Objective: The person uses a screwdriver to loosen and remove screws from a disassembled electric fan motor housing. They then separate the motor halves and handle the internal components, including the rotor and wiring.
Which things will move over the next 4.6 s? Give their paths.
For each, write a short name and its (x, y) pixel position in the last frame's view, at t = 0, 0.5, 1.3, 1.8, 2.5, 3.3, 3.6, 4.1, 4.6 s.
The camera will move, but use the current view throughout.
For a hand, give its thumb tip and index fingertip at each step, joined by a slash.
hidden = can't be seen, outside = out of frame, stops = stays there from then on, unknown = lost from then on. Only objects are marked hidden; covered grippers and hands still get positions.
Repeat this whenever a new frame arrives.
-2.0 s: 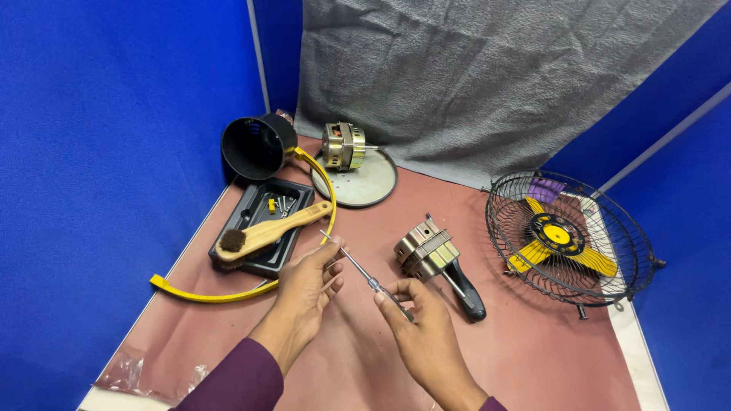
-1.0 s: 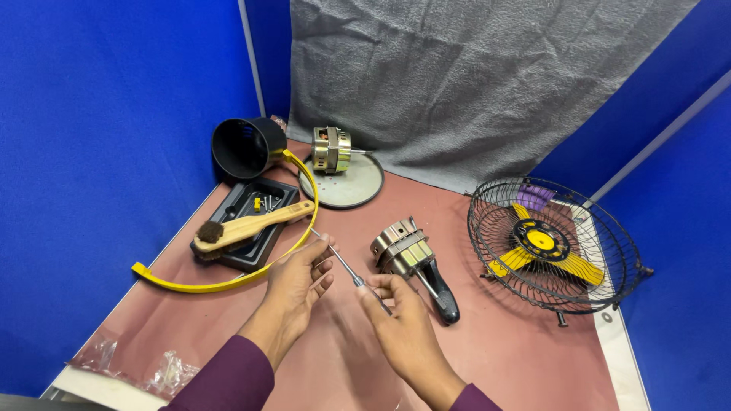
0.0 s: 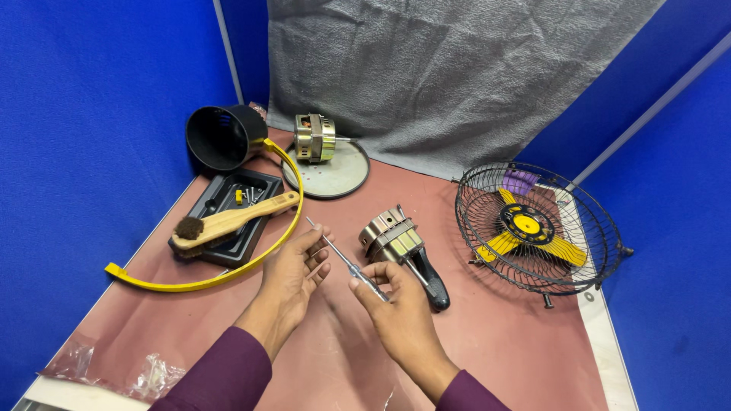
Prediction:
slim silver screwdriver: (355, 272) (356, 272) (410, 265) (412, 274) (393, 280) (390, 274) (380, 275) (380, 271) (373, 268)
metal fan motor with long shaft: (392, 237) (392, 237) (396, 236) (383, 233) (378, 233) (376, 235) (371, 236) stops
left hand: (318, 228)/(325, 231) (317, 224)/(321, 230) (401, 269)/(370, 224) (387, 257)/(366, 207) (371, 262)/(351, 222) (354, 244)/(351, 224) (345, 228)/(343, 231) stops
right hand: (354, 281)/(359, 279) (363, 279)/(357, 298) (418, 280)/(405, 285) (414, 286)/(409, 283) (396, 289)/(403, 286) (387, 280)/(390, 270) (379, 281)/(380, 268) (383, 281)/(375, 292) (371, 265)/(383, 300)

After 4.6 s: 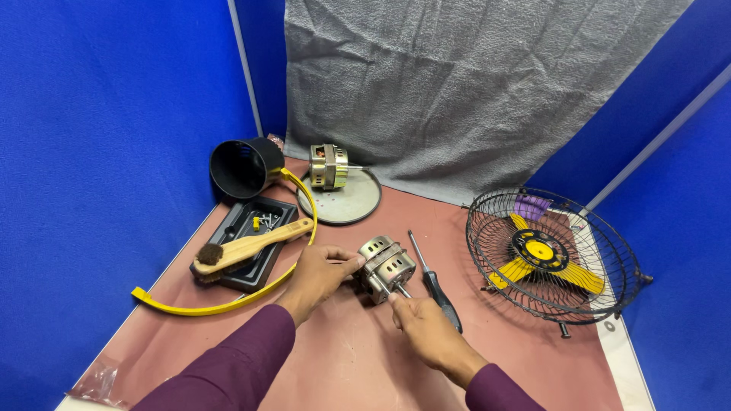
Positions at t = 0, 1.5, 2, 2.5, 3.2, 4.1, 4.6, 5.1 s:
slim silver screwdriver: (391, 296) (410, 308) (411, 309) (410, 309) (422, 314) (402, 330) stops
metal fan motor with long shaft: (385, 266) (387, 266) (388, 266) (386, 268) (385, 267) (373, 282) stops
small silver screw: (336, 261) hidden hidden hidden (342, 266) (332, 277) (326, 283) hidden
left hand: (362, 260)/(360, 264) (367, 259)/(359, 264) (366, 261)/(361, 267) (368, 259)/(361, 267) (363, 269)/(359, 271) (354, 281)/(345, 290) (351, 287)/(349, 289) (351, 291)/(350, 292)
right hand: (389, 292)/(401, 328) (408, 311)/(407, 318) (410, 320)/(415, 321) (412, 318)/(416, 323) (416, 321)/(421, 319) (411, 329)/(408, 345) (413, 337)/(411, 349) (410, 342)/(405, 334)

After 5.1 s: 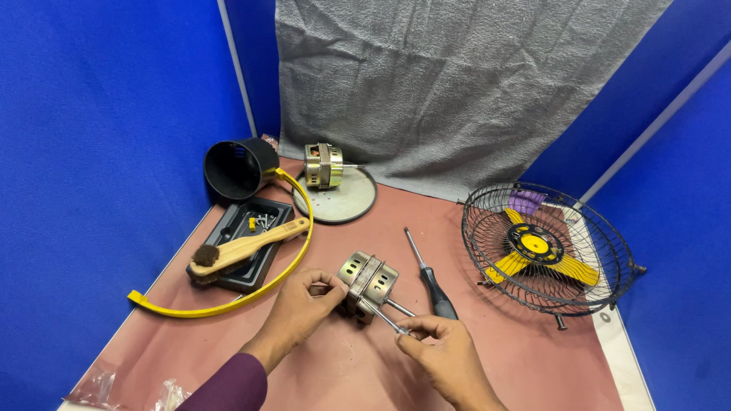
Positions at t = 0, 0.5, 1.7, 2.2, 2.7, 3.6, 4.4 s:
right hand: (404, 341)/(399, 332) (407, 339)/(411, 335) (413, 338)/(414, 347) (416, 345)/(418, 347) (414, 343)/(417, 339) (416, 335)/(415, 338) (421, 332)/(413, 350)

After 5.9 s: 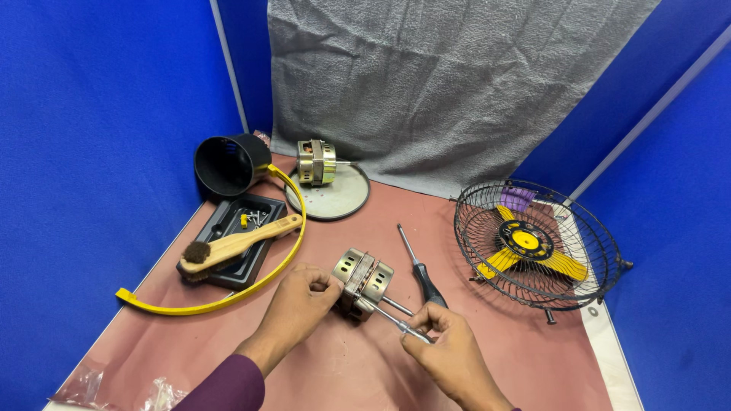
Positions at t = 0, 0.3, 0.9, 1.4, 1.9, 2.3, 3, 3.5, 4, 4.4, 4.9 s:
right hand: (407, 338)/(412, 338) (412, 326)/(407, 342) (416, 325)/(409, 349) (411, 339)/(416, 335) (411, 330)/(412, 340) (413, 329)/(405, 345) (413, 329)/(408, 343) (415, 327)/(412, 342) (411, 326)/(406, 338) stops

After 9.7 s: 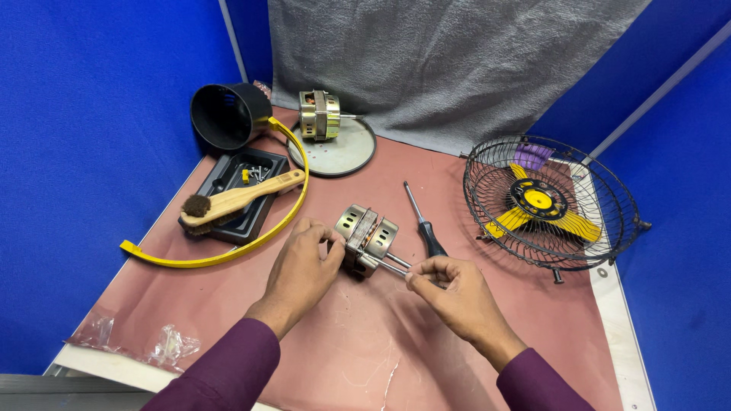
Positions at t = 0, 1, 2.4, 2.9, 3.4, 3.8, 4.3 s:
slim silver screwdriver: (408, 276) (411, 277) (422, 299) (419, 301) (403, 309) (402, 309) (387, 308)
small silver screw: hidden hidden (368, 260) (366, 267) (353, 280) (351, 293) (343, 293)
left hand: (339, 245)/(335, 243) (339, 243)/(334, 244) (363, 274)/(367, 270) (364, 276)/(368, 275) (344, 280)/(351, 277) (338, 287)/(342, 283) (336, 282)/(339, 274)
right hand: (413, 282)/(411, 282) (411, 288)/(409, 275) (422, 312)/(420, 296) (420, 314)/(419, 299) (406, 322)/(403, 309) (403, 319)/(403, 308) (388, 318)/(386, 303)

